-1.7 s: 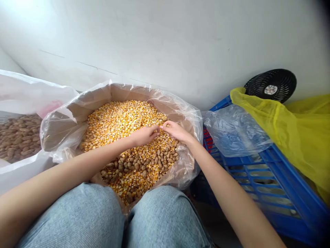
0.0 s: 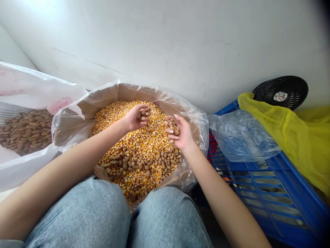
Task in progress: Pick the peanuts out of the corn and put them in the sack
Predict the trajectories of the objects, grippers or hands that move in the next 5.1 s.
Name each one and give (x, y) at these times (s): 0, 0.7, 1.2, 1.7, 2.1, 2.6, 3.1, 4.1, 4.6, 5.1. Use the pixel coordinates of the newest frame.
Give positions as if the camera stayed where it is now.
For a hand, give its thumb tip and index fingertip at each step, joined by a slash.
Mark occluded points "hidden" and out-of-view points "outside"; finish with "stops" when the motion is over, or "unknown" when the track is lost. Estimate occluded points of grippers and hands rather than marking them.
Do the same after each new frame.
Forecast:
handful of peanuts: (144, 115) hidden hidden (141, 122) (137, 123) (131, 124) (125, 126) (127, 143) (122, 133) hidden
handful of peanuts: (174, 127) (175, 125) (175, 123) (173, 128) (166, 152) (167, 153) (168, 153) (162, 152) (163, 152) (159, 155)
left hand: (151, 107)/(150, 112) (146, 107)/(146, 106) (140, 118)/(140, 115) (155, 116)/(159, 116) (158, 136)/(159, 140) (135, 162)/(136, 163) (134, 118)/(135, 122) (140, 138)/(141, 143) (126, 129)/(133, 130) (137, 167)/(127, 165)
right hand: (174, 117)/(168, 119) (153, 136)/(150, 136) (175, 116)/(172, 118) (174, 117)/(174, 122) (160, 136)/(165, 151) (146, 170)/(148, 165) (163, 140)/(162, 147) (156, 143)/(151, 143) (163, 138)/(157, 144) (155, 141)/(154, 148)

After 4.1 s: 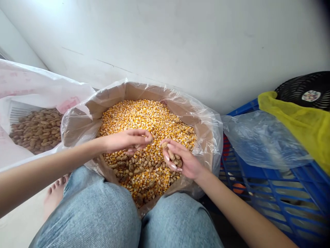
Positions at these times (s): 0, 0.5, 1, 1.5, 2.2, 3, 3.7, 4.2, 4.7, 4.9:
handful of peanuts: (136, 146) (132, 135) hidden hidden (142, 151) (25, 110) hidden hidden hidden hidden
handful of peanuts: (173, 156) (174, 156) (170, 159) (169, 160) (168, 159) (165, 159) (11, 103) hidden hidden hidden
left hand: (150, 141)/(150, 146) (136, 131)/(143, 132) (146, 171)/(136, 168) (131, 163)/(134, 166) (144, 156)/(148, 153) (37, 115)/(33, 108) outside (116, 152)/(119, 149) (123, 159)/(119, 161) (126, 160)/(124, 160)
right hand: (167, 147)/(161, 146) (174, 141)/(167, 147) (165, 144)/(164, 151) (163, 147)/(162, 151) (163, 145)/(162, 151) (159, 146)/(160, 150) (6, 53)/(25, 66) (136, 153)/(131, 152) (132, 152)/(131, 153) (134, 151)/(132, 149)

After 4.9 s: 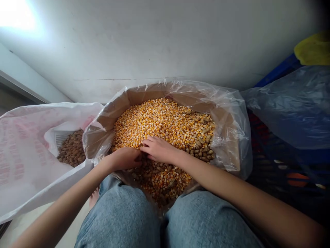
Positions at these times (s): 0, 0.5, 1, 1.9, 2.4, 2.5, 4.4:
left hand: (141, 162)/(139, 163) (139, 151)/(148, 147) (140, 148)/(144, 149) (147, 147)/(141, 157) (142, 165)/(142, 167) (146, 162)/(145, 162) (139, 158)/(139, 156)
right hand: (147, 153)/(144, 151) (152, 141)/(146, 145) (149, 164)/(149, 162) (156, 130)/(156, 138) (152, 162)/(150, 159) (153, 158)/(152, 156) (147, 155)/(147, 153)

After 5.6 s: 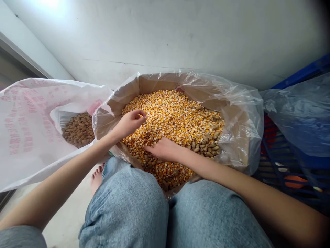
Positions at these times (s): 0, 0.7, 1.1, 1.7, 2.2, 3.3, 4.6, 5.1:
left hand: (147, 119)/(146, 119) (137, 125)/(135, 124) (140, 128)/(137, 128) (146, 121)/(138, 130) (146, 124)/(145, 130) (174, 159)/(171, 150) (71, 120)/(71, 118) (21, 123)/(32, 118)
right hand: (152, 151)/(148, 149) (149, 140)/(149, 140) (176, 109)/(174, 116) (160, 141)/(157, 140) (158, 141)/(157, 142) (175, 112)/(171, 115) (169, 116)/(170, 120) (52, 98)/(68, 105)

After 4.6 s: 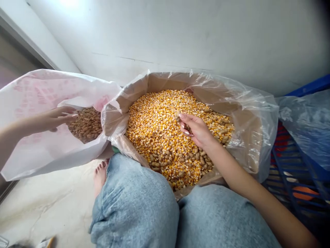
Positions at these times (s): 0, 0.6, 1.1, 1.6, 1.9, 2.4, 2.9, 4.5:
left hand: (80, 115)/(79, 112) (33, 115)/(42, 111) (40, 112)/(50, 110) (129, 121)/(133, 113) (148, 124)/(149, 119) (146, 128)/(149, 126) (147, 127)/(149, 128) unknown
right hand: (181, 117)/(180, 121) (66, 92)/(80, 100) unknown

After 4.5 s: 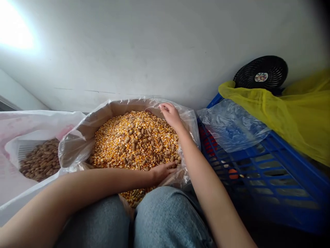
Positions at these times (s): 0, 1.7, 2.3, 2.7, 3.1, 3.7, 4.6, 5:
scoop of peanuts and corn: hidden hidden (138, 132) (133, 124) (134, 127) (136, 126) hidden hidden
right hand: (161, 106)/(158, 108) (162, 119)/(161, 122) (140, 122)/(138, 122) (142, 114)/(135, 113) (145, 116)/(138, 113) (153, 116)/(147, 114) (141, 125)/(140, 121) (142, 127)/(144, 128)

